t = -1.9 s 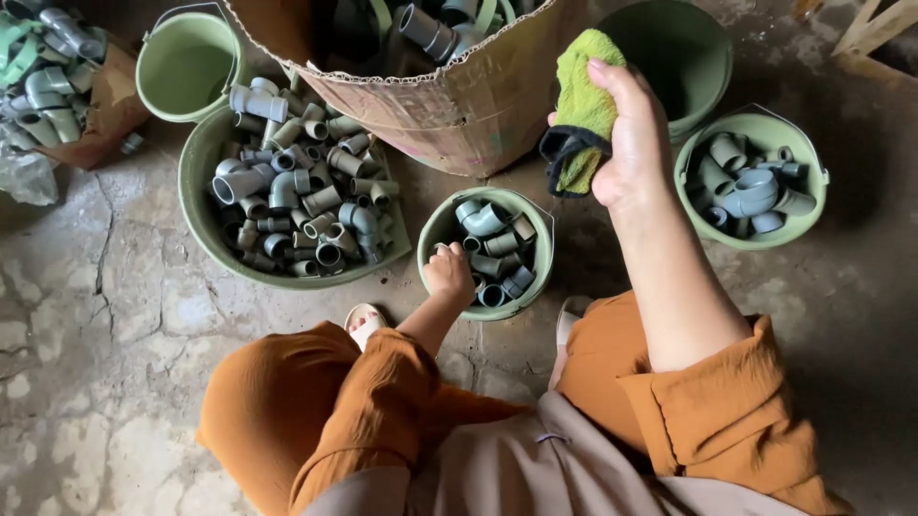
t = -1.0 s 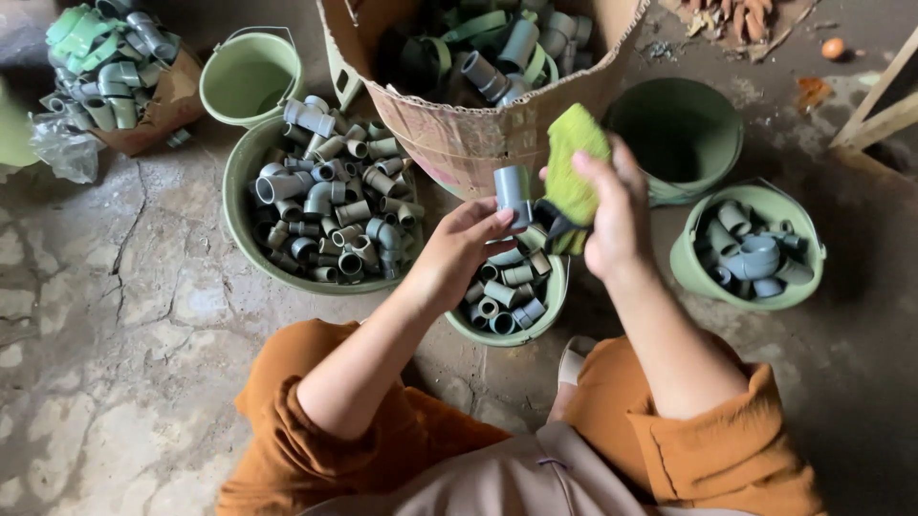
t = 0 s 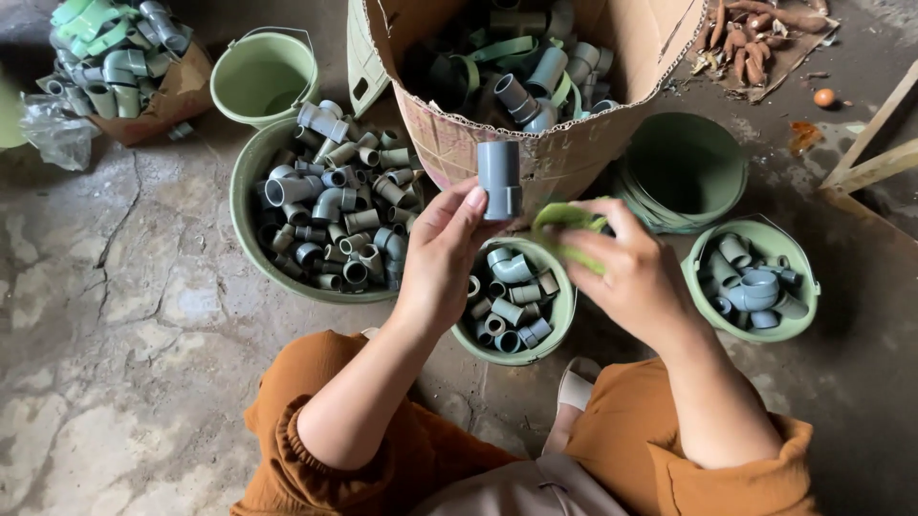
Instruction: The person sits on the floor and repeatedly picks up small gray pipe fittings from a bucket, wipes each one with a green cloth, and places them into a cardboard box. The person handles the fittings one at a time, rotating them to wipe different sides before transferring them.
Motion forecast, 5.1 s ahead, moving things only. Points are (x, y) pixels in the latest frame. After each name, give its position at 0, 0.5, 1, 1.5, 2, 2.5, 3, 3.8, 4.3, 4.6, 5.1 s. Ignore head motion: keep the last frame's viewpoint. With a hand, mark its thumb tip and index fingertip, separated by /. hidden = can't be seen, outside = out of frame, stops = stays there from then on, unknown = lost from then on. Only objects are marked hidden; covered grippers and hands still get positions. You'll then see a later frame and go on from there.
green cloth with dark edge: (568, 234) (595, 226) (580, 222) (539, 264) (581, 248) (555, 250) (542, 250) (556, 286) (573, 263) (545, 240) (664, 190)
blue-gray straight pipe fitting: (499, 179) (567, 237) (561, 238) (471, 196) (560, 241) (532, 226) (515, 227) (532, 233) (510, 221) (524, 184) (548, 122)
left hand: (483, 194)/(496, 177) (567, 266)/(555, 228) (534, 249)/(540, 210) (464, 191)/(472, 176) (579, 267)/(559, 218) (527, 229)/(524, 210) (515, 227)/(518, 219) (568, 256)/(531, 210) (512, 226)/(520, 182) (519, 260)/(517, 211) (557, 97)/(571, 103)
right hand: (560, 252)/(556, 237) (611, 214)/(595, 189) (603, 228)/(602, 203) (528, 275)/(523, 250) (606, 229)/(587, 202) (566, 239)/(559, 214) (539, 241)/(541, 206) (556, 245)/(531, 234) (551, 255)/(554, 216) (528, 263)/(533, 221) (668, 156)/(683, 142)

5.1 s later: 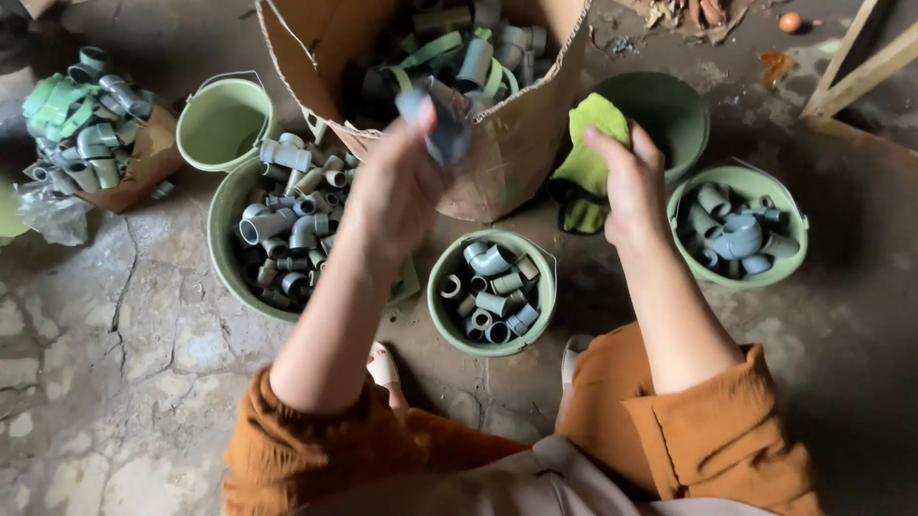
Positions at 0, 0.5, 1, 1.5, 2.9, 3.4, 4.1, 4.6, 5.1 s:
green cloth with dark edge: (588, 162) (588, 158) (598, 150) (590, 152) (476, 246) (442, 258) (466, 246) (465, 271) (468, 258)
large teal-gray pipe elbow: (488, 259) (488, 259) hidden hidden (393, 227) (430, 232) (447, 258) (428, 241) (400, 195)
left hand: (433, 100)/(455, 102) (405, 29)/(407, 31) (522, 285)/(501, 270) (503, 262)/(499, 253) (309, 207)/(372, 210) (419, 226)/(432, 212) (375, 249)/(432, 227) (340, 215)/(385, 223) (421, 226)/(360, 186)
right hand: (582, 129)/(597, 111) (591, 125)/(591, 111) (600, 118)/(604, 106) (580, 115)/(598, 103) (449, 260)/(450, 255) (446, 276)/(442, 228) (476, 234)/(455, 208) (424, 291)/(438, 225) (465, 283)/(455, 254)

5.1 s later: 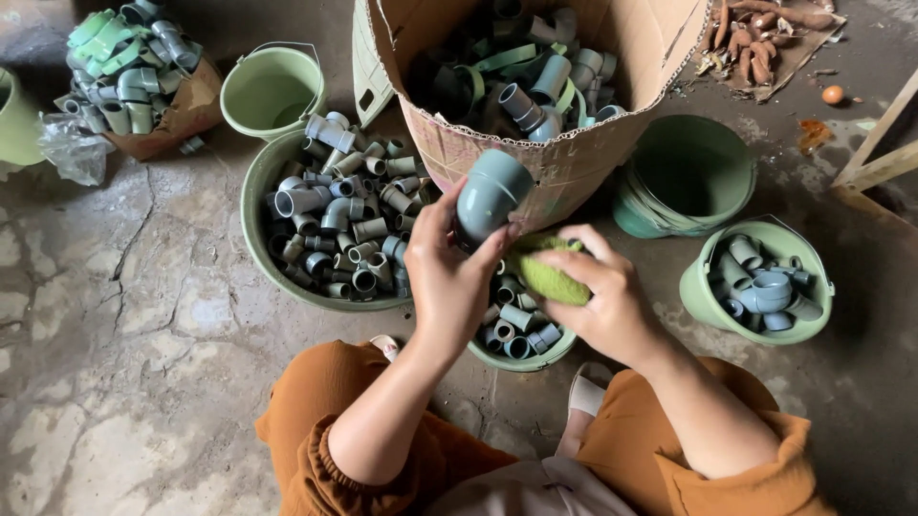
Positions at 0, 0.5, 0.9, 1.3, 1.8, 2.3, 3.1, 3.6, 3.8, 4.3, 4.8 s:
green cloth with dark edge: (551, 269) (580, 241) (528, 266) (573, 254) (557, 333) (530, 271) (573, 325) (567, 244) (605, 236) (689, 189) (692, 181)
large teal-gray pipe elbow: (491, 195) (500, 202) (515, 200) (512, 221) (564, 257) (494, 206) (551, 256) (521, 218) (506, 213) (535, 70) hidden
left hand: (519, 230)/(463, 179) (510, 244)/(470, 180) (493, 213)/(512, 210) (477, 211)/(517, 196) (600, 298)/(546, 225) (490, 205)/(491, 212) (579, 291)/(564, 205) (541, 241)/(508, 188) (529, 215)/(515, 210) (562, 47)/(550, 67) (642, 67)/(641, 92)
right hand: (541, 294)/(539, 264) (585, 265)/(574, 246) (535, 297)/(501, 276) (576, 271)/(585, 211) (595, 233)/(551, 222) (529, 308)/(506, 281) (572, 233)/(526, 261) (552, 271)/(555, 238) (612, 220)/(615, 201) (742, 146)/(725, 146) (754, 141)/(717, 132)

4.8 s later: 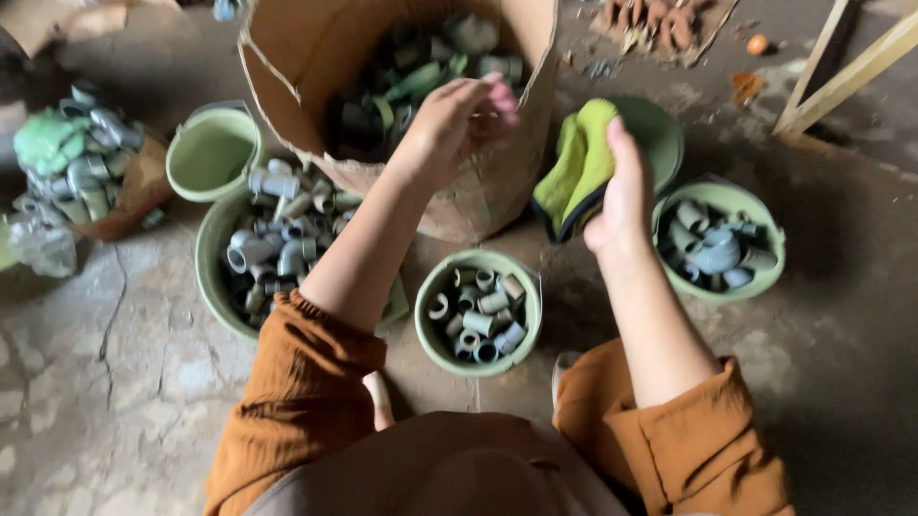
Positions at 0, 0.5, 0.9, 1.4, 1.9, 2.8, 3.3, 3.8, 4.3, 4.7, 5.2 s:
green cloth with dark edge: (577, 169) (579, 159) (566, 170) (509, 205) (451, 236) (442, 236) (457, 264) (450, 266) (432, 265) (423, 259) (424, 259)
gray-green flanged pipe fitting: (479, 324) (468, 304) (456, 282) (432, 240) (406, 237) (345, 230) (408, 235) (401, 236) (384, 240) (376, 240) (375, 250)
left hand: (495, 75)/(503, 97) (468, 339)/(475, 315) (489, 317)/(468, 309) (446, 238)/(447, 234) (435, 252)/(432, 231) (383, 236)/(373, 214) (424, 260)/(393, 225) (418, 250)/(405, 223) (409, 245)/(394, 223) (411, 248)/(393, 223) (414, 258)/(391, 228)
right hand: (615, 122)/(590, 118) (597, 145)/(574, 132) (566, 154)/(567, 158) (549, 163)/(519, 152) (434, 271)/(447, 220) (449, 266)/(448, 218) (461, 241)/(459, 215) (442, 245)/(438, 213) (426, 265)/(425, 230) (424, 266)/(419, 220) (423, 272)/(420, 233)

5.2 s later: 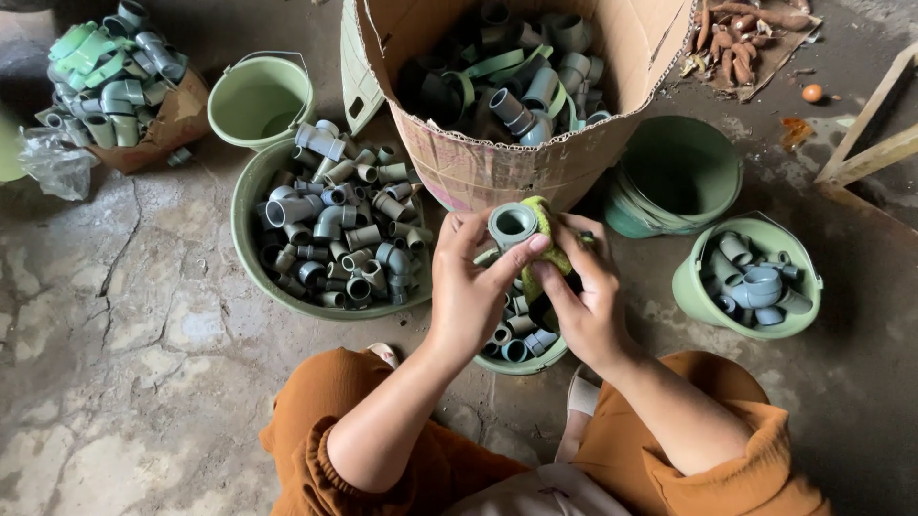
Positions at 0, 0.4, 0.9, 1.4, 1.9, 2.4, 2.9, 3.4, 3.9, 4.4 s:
green cloth with dark edge: (542, 247) (548, 242) (553, 303) (549, 245) (626, 211) (651, 200) (669, 196) (658, 198) (655, 195) (529, 239)
gray-green flanged pipe fitting: (512, 228) (512, 237) (488, 225) (506, 226) (526, 124) hidden hidden hidden hidden hidden
olive-gray straight pipe fitting: (532, 302) (532, 302) (532, 302) (532, 302) (532, 302) (532, 302) (532, 302) (544, 284) (564, 256) (561, 254)
left hand: (541, 243)/(510, 209) (558, 260)/(520, 205) (508, 222)/(496, 185) (527, 240)/(510, 200) (524, 91)/(542, 98) (525, 34)/(540, 51) (490, 311)/(490, 305) (513, 311)/(514, 304) (547, 240)/(561, 259) (506, 248)/(525, 253)
right hand: (539, 259)/(543, 219) (549, 250)/(549, 211) (558, 259)/(544, 227) (547, 282)/(529, 255) (626, 177)/(632, 163) (657, 160)/(653, 145) (679, 157)/(669, 145) (665, 160)/(656, 146) (680, 150)/(674, 141) (515, 271)/(505, 239)

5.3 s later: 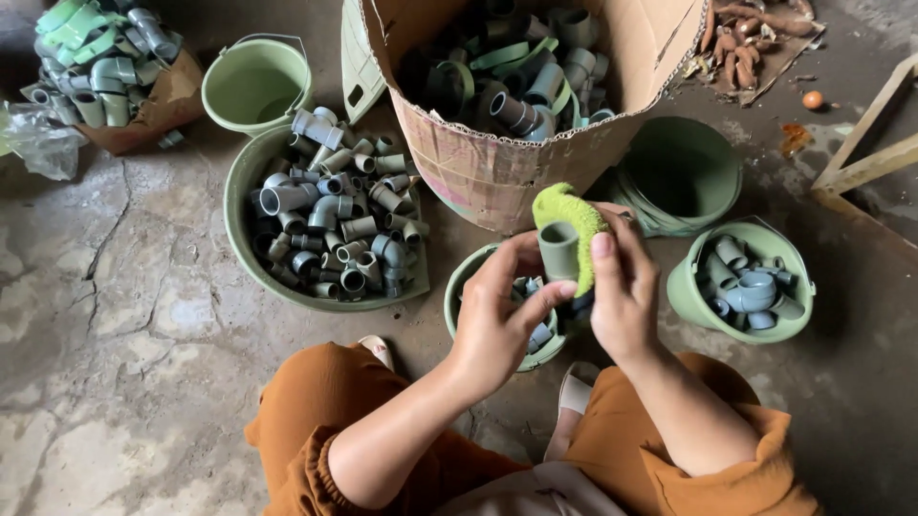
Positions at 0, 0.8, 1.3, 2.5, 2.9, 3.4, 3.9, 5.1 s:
green cloth with dark edge: (574, 226) (627, 227) (576, 244) (564, 245) (561, 247) (566, 221) (553, 249) (661, 205)
olive-gray straight pipe fitting: (559, 252) (541, 225) (569, 244) (547, 247) (543, 252) (562, 272) (507, 233) hidden
left hand: (581, 288)/(554, 231) (545, 246)/(533, 198) (565, 271)/(544, 224) (539, 250)/(530, 218) (553, 259)/(543, 233) (585, 305)/(559, 250) (516, 252)/(504, 206) (605, 79)/(612, 134)
right hand: (602, 232)/(581, 203) (631, 228)/(631, 199) (609, 236)/(586, 209) (587, 239)/(577, 212) (581, 238)/(572, 210) (578, 236)/(573, 204) (545, 284)/(533, 249) (664, 171)/(667, 151)

